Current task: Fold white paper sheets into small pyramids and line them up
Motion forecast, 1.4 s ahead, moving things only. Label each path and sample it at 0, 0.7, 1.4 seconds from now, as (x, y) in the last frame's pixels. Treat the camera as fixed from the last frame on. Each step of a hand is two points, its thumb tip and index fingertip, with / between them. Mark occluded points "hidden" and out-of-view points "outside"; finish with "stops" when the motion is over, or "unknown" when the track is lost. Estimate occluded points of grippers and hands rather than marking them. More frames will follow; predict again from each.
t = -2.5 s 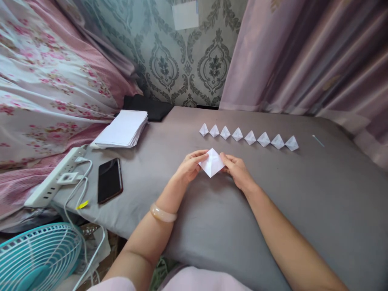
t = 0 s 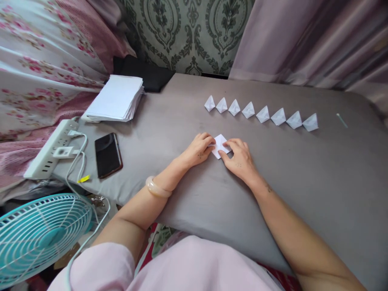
left hand: (214, 147)/(216, 145) (199, 138)/(207, 140) (217, 148)/(218, 151)

